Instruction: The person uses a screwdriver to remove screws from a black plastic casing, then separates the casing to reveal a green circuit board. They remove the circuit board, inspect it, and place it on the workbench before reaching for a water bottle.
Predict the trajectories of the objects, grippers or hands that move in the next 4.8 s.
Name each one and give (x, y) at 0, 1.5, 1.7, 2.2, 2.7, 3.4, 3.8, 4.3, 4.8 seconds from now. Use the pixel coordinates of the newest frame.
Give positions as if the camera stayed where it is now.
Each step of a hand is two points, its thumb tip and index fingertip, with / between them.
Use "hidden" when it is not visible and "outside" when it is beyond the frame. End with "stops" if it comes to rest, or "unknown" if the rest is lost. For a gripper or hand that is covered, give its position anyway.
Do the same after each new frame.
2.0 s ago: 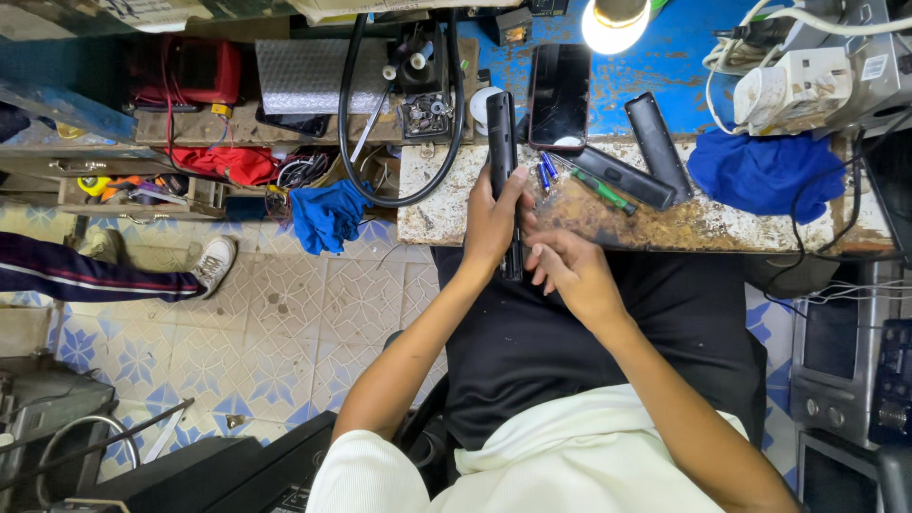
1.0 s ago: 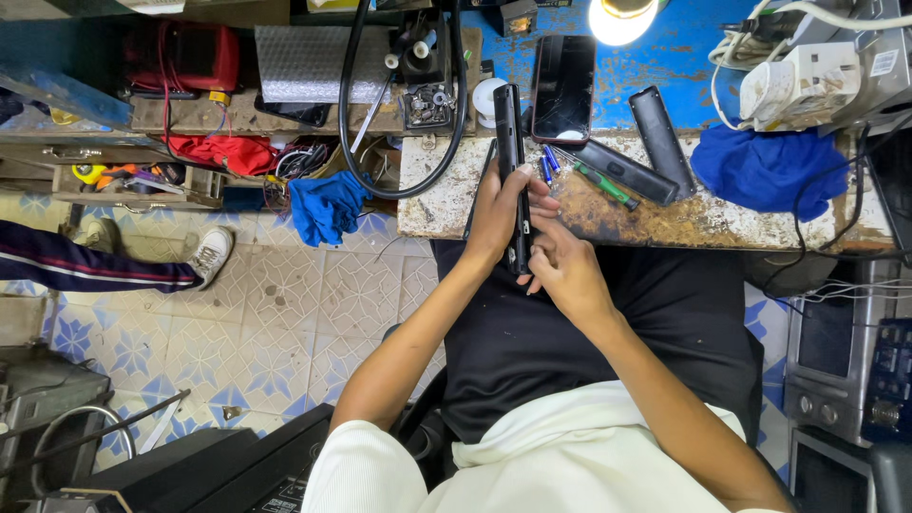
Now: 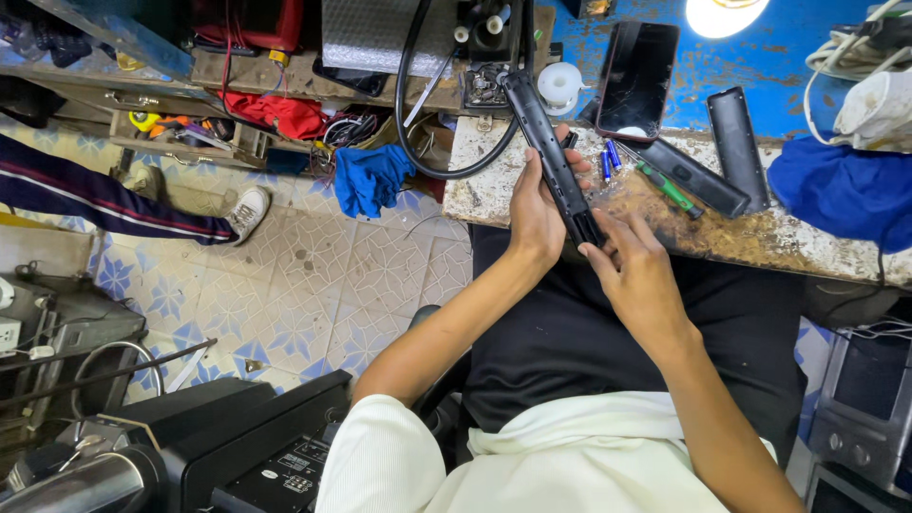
black remote front casing with keypad: (547, 165) (554, 162) (552, 166) (559, 174) (571, 177) (570, 171) (569, 168) (565, 166) (560, 167)
black remote back casing: (551, 158) (560, 155) (558, 160) (583, 145) (671, 133) (687, 125) stops
left hand: (531, 157)/(564, 138) (546, 166)/(570, 140) (544, 162)/(580, 149) (540, 164)/(569, 158) (549, 164)/(588, 150) (551, 164)/(586, 146) stops
right hand: (586, 251)/(594, 220) (599, 234)/(608, 233) (602, 234)/(610, 236) (621, 225)/(630, 227) (698, 207)/(709, 211) (675, 208)/(675, 198) unknown

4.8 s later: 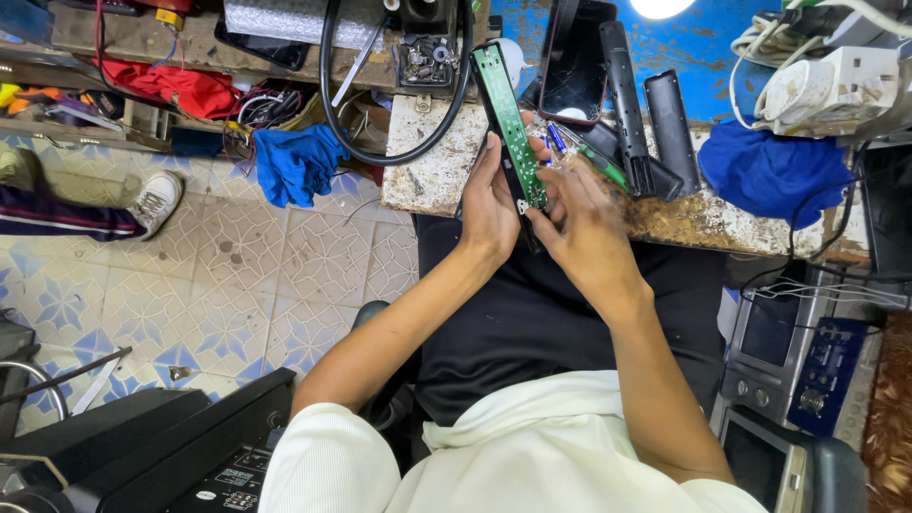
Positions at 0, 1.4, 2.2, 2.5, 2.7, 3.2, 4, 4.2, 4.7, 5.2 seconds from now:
black remote front casing with keypad: (504, 148) (517, 148) (522, 117) (549, 89) (554, 77) (520, 130) (525, 149) (529, 153) (506, 124) (503, 92)
long green circuit board: (510, 128) (536, 124) (625, 201) (625, 209) (641, 209) (620, 217) (608, 214) stops
left hand: (494, 145)/(526, 124) (499, 139)/(496, 116) (523, 101)/(508, 120) (564, 70)/(568, 87) (555, 66)/(561, 80) (512, 130)/(516, 106) (513, 155)/(550, 115) (513, 162)/(549, 122) (520, 159)/(518, 91) (513, 130)/(520, 76)
right hand: (530, 216)/(538, 181) (585, 198)/(575, 168) (655, 278)/(648, 252) (658, 286)/(649, 259) (668, 287)/(662, 259) (653, 289)/(645, 261) (644, 288)/(636, 260) stops

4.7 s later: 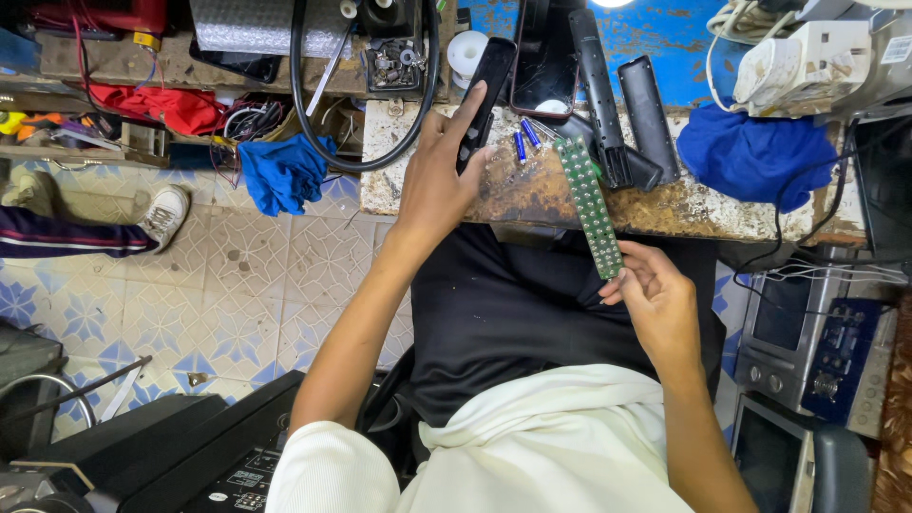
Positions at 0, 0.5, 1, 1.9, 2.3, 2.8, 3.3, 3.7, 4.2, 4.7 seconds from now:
black remote front casing with keypad: (470, 125) (470, 91) (449, 124) stops
long green circuit board: (590, 208) (589, 207) (565, 212) (527, 300) (526, 302) (525, 306) (457, 258) stops
left hand: (489, 159)/(479, 92) (485, 129)/(485, 75) (531, 177)/(558, 140) (543, 276)/(558, 224) (543, 283)/(556, 229) (535, 271)/(565, 242) (429, 210)/(463, 178) (432, 211)/(462, 175) (431, 212)/(457, 177) (430, 209)/(474, 171)
right hand: (624, 280)/(615, 253) (620, 282)/(615, 256) (594, 289)/(592, 257) (555, 255)/(545, 238) (555, 256)/(545, 242) (563, 252)/(570, 235) (498, 341)/(496, 331) (477, 335)/(481, 325) (469, 327)/(472, 326) (481, 346)/(477, 335)

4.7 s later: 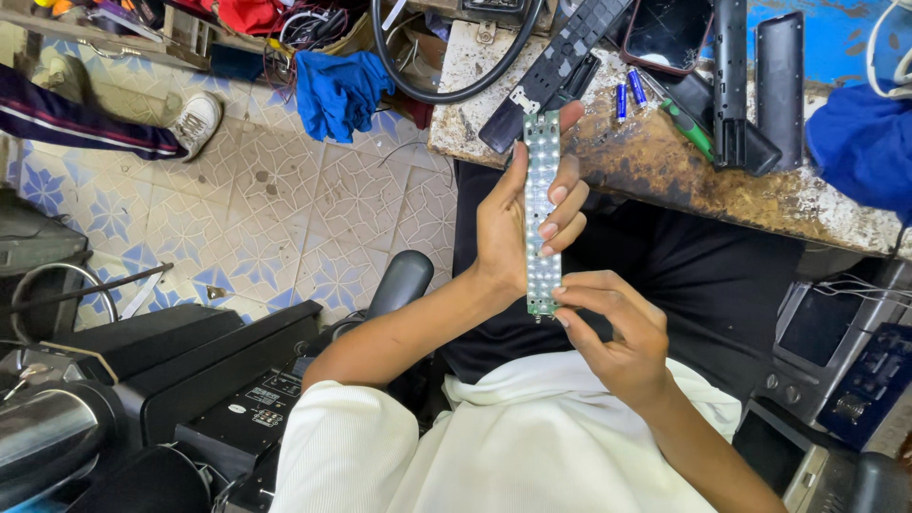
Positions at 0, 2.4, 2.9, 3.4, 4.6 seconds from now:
long green circuit board: (543, 212) (557, 203) (543, 214) (617, 287) (637, 297)
left hand: (521, 153)/(580, 117) (545, 165)/(615, 154) (525, 182)/(593, 162) (650, 274)/(688, 255) (638, 274)/(686, 259)

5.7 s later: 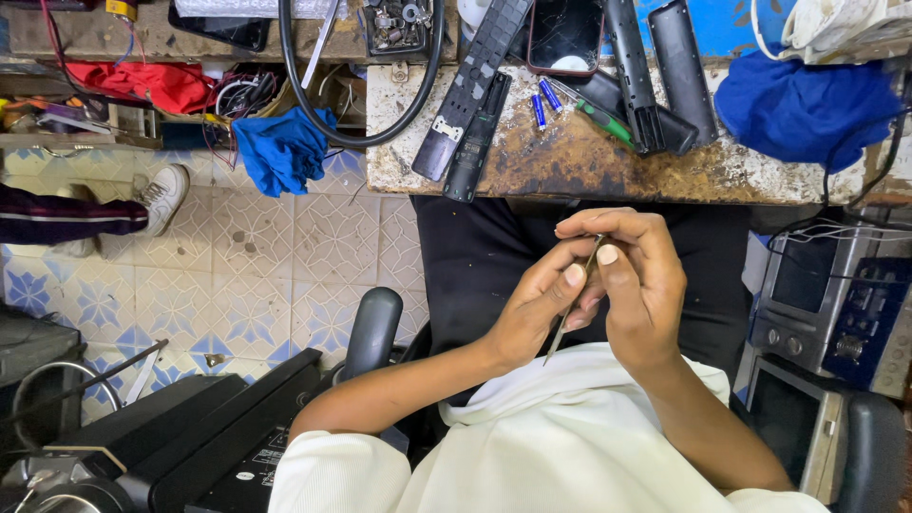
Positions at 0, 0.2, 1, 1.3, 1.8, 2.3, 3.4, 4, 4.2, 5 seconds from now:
long green circuit board: (576, 295) (577, 296) (578, 297) (581, 299) (582, 300) (587, 297) (588, 270) (584, 276) (587, 281) (576, 272)
left hand: (579, 273)/(616, 256) (574, 273)/(617, 258) (583, 279)/(619, 255) (587, 281)/(621, 254) (586, 284)/(622, 251) (592, 289)/(616, 249) (589, 292)/(608, 242) (596, 292)/(612, 248) (597, 302)/(617, 265) (577, 291)/(591, 266)
right hand: (613, 251)/(593, 243) (611, 248)/(592, 244) (613, 246)/(597, 247) (621, 251)/(599, 256) (623, 259)/(595, 258) (624, 259)/(600, 259) (618, 282)/(614, 271) (621, 281)/(624, 279) (617, 288)/(624, 294) (617, 280)/(602, 282)

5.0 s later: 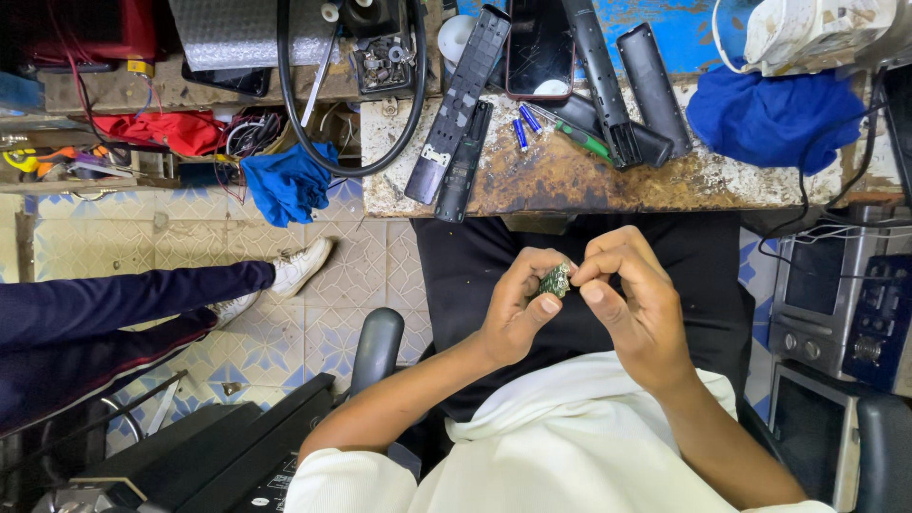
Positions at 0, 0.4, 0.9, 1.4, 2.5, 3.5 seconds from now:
long green circuit board: (553, 284) (551, 284) (540, 285) (515, 289) (504, 258) (511, 254)
small sheet of button contact domes: hidden hidden (549, 284) (530, 287) hidden (549, 273)
left hand: (555, 301)/(571, 277) (569, 302)/(577, 277) (545, 298)/(559, 291) (485, 252)/(537, 272) (544, 256)/(526, 266) (532, 262)/(532, 277)
right hand: (588, 289)/(577, 292) (582, 290)/(578, 295) (553, 294)/(558, 306) (547, 306)/(552, 313) (532, 296)/(526, 327) (560, 281)/(552, 303)

